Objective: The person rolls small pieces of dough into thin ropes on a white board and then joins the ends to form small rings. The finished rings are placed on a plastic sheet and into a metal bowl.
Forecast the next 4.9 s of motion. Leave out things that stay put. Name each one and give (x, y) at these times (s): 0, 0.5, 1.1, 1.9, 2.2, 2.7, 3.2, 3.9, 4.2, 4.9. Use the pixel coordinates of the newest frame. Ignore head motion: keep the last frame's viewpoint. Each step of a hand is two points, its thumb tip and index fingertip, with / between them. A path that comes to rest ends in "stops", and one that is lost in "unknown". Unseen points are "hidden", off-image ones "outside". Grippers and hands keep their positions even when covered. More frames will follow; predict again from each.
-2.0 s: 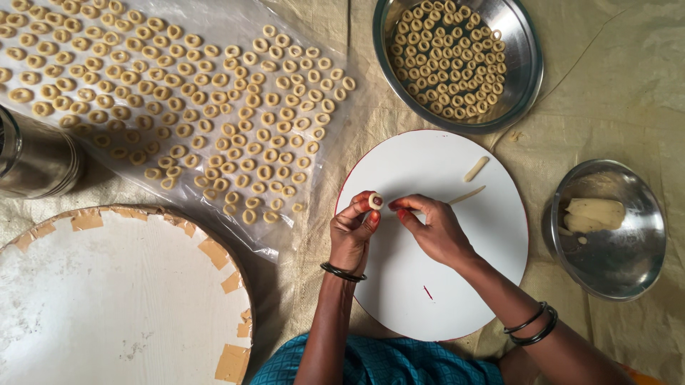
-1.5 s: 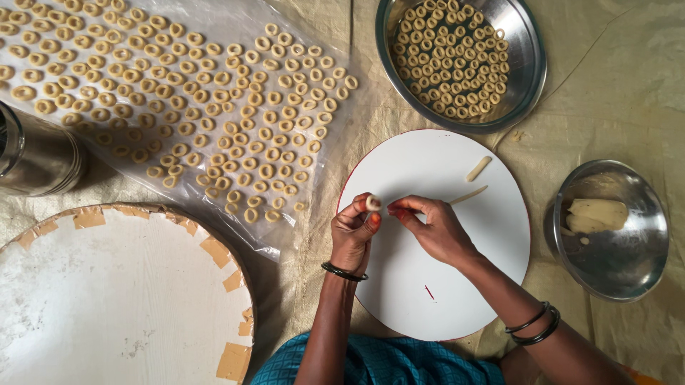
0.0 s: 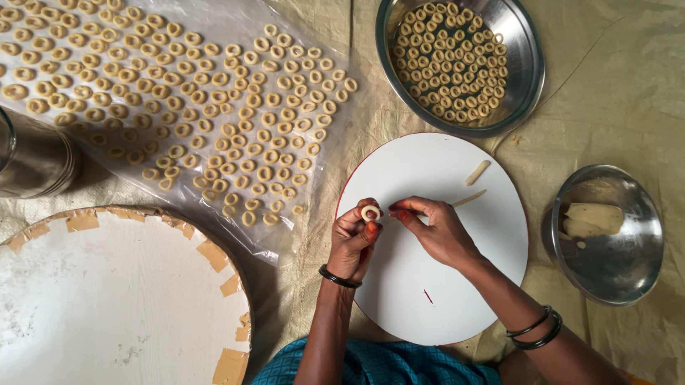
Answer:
small dough ring: (370, 214) (378, 207) (382, 214) (427, 170) (438, 146) stops
thin dough rope: (467, 200) (467, 200) (467, 200) (467, 200) (467, 200) (432, 210) (426, 218) (412, 198) (392, 203) (386, 209)
left hand: (376, 223)/(376, 209) (373, 218)/(376, 213) (373, 217)/(381, 216) (358, 205)/(369, 199) (356, 202)/(368, 197) (368, 203)/(375, 199) (396, 220)/(398, 204) (393, 221)/(405, 218) (379, 212)/(386, 211) (383, 217)/(384, 207)
right hand: (399, 215)/(390, 211) (394, 221)/(378, 197) (384, 228)/(370, 202) (418, 183)/(423, 162) (432, 165)/(440, 142) (432, 226)/(429, 206) (432, 223)/(432, 216) (422, 210)/(418, 196) (400, 216)/(396, 206) (392, 223)/(387, 218)

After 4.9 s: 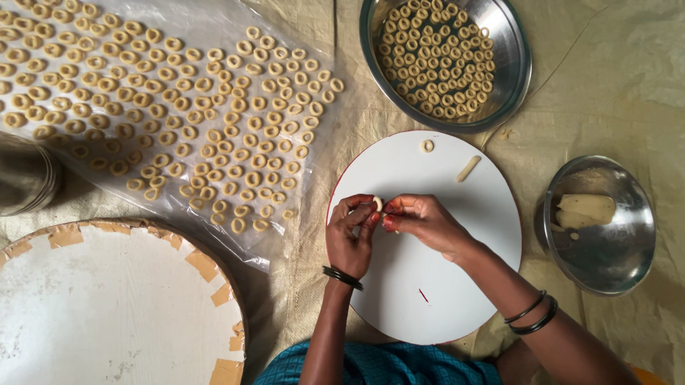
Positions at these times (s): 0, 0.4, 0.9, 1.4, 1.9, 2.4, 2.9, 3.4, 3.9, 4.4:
small dough ring: hidden hidden (360, 200) (360, 203) (358, 199) (358, 205) (370, 203) (381, 214) (382, 217) (382, 208)
thin dough rope: (380, 207) (386, 213) (392, 222) (379, 245) stops
left hand: (377, 216)/(377, 206) (375, 220)/(380, 209) (364, 209)/(364, 201) (364, 213)/(365, 199) (358, 215)/(362, 207) (364, 220)/(364, 210) (354, 208)/(372, 202) (340, 206)/(374, 200) (374, 220)/(381, 217) (377, 217)/(375, 207)
right hand: (386, 222)/(381, 217) (387, 222)/(383, 223) (388, 218)/(385, 215) (382, 232)/(383, 228) (383, 230)/(383, 229) (384, 229)/(384, 228) (383, 214)/(378, 189) (377, 228)/(365, 206) (380, 227)/(368, 207) (383, 223)/(373, 197)

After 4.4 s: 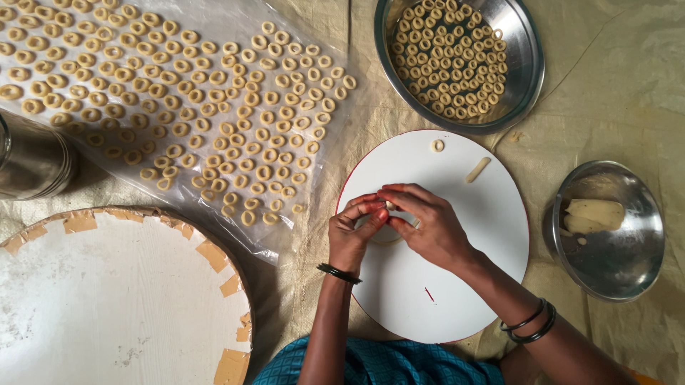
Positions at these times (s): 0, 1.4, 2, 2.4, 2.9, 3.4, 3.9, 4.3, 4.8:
small dough ring: (391, 205) (385, 201) (385, 205) (444, 156) (454, 148) stops
thin dough rope: (389, 242) (389, 242) (389, 242) (389, 242) (389, 242) (394, 239) (411, 197) (410, 191) (387, 211)
left hand: (385, 215)/(383, 205) (381, 211)/(382, 203) (385, 214)/(384, 206) (381, 211)/(372, 195) (371, 206)/(368, 195) (358, 204)/(357, 192) (382, 215)/(394, 213) (385, 219)/(392, 216) (369, 204)/(380, 204)
right hand: (391, 221)/(382, 194) (394, 206)/(389, 191) (393, 211)/(387, 198) (445, 157)/(446, 147) (461, 148)/(458, 140) (397, 246)/(396, 233) (420, 204)/(414, 201) (418, 199)/(414, 196) (392, 222)/(389, 217)

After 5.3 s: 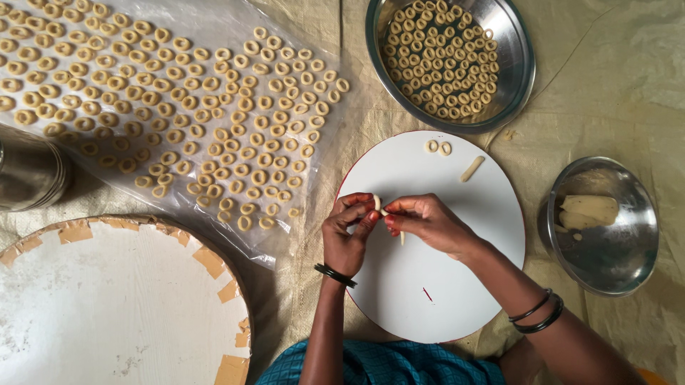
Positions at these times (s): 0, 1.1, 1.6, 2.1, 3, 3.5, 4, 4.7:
thin dough rope: (385, 214) (414, 217) (401, 227) (389, 235) stops
left hand: (377, 214)/(378, 203) (372, 211)/(368, 207) (347, 202)/(357, 194) (361, 207)/(370, 203) (366, 208)/(375, 207) (373, 218)/(375, 212) (371, 211)/(372, 204) (372, 215)/(375, 210)
right hand: (388, 221)/(379, 218) (401, 206)/(395, 208) (383, 239)/(378, 230) (380, 208)/(374, 196) (381, 208)/(379, 199) stops

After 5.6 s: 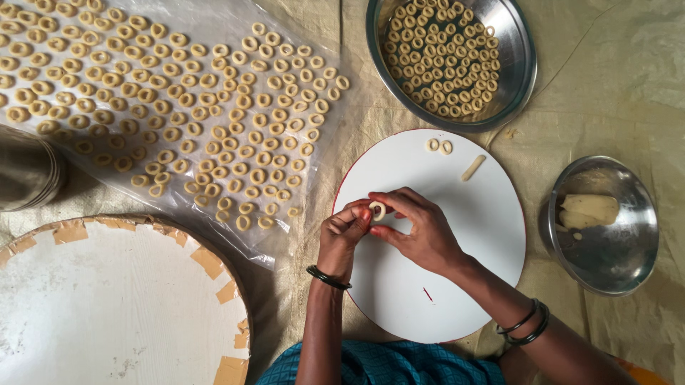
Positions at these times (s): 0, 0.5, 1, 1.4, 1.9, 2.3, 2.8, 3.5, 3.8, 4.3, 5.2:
small dough ring: (377, 211) (375, 211) (378, 209) (391, 198) (466, 145) stops
thin dough rope: (388, 236) (388, 236) (388, 236) (388, 236) (388, 236) (388, 236) (386, 234) (400, 203) (395, 200) (373, 203) (379, 204)
left hand: (369, 213)/(375, 210) (369, 216)/(373, 216) (367, 214)/(373, 206) (368, 214)/(370, 206) (367, 211)/(367, 199) (364, 208)/(365, 200) (364, 210)/(366, 198) (378, 217)/(386, 220) (373, 212)/(385, 218) (372, 212)/(379, 207) (378, 213)/(382, 211)
right hand: (375, 230)/(370, 194) (374, 226)/(371, 196) (375, 223)/(372, 194) (388, 214)/(390, 190) (459, 156)/(466, 138) (448, 175)/(451, 158) (398, 240)/(398, 232) (406, 209)/(397, 196) (406, 203)/(401, 192) (395, 214)/(392, 207) (388, 218)/(385, 211)

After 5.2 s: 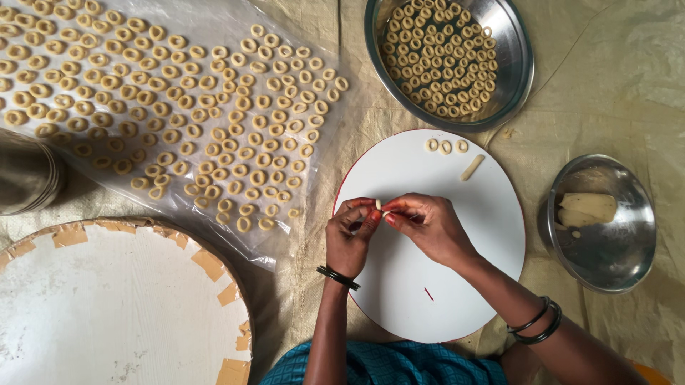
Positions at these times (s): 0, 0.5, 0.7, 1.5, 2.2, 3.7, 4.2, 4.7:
left hand: (377, 214)/(381, 212) (383, 221)/(388, 221) (386, 224)/(389, 220) (378, 217)/(379, 212) stops
right hand: (388, 219)/(384, 211) (388, 217)/(385, 208) (390, 215)/(385, 207) (388, 213)/(385, 208) (390, 213)/(383, 203) (392, 217)/(386, 197) (392, 212)/(388, 197) (392, 213)/(387, 202)

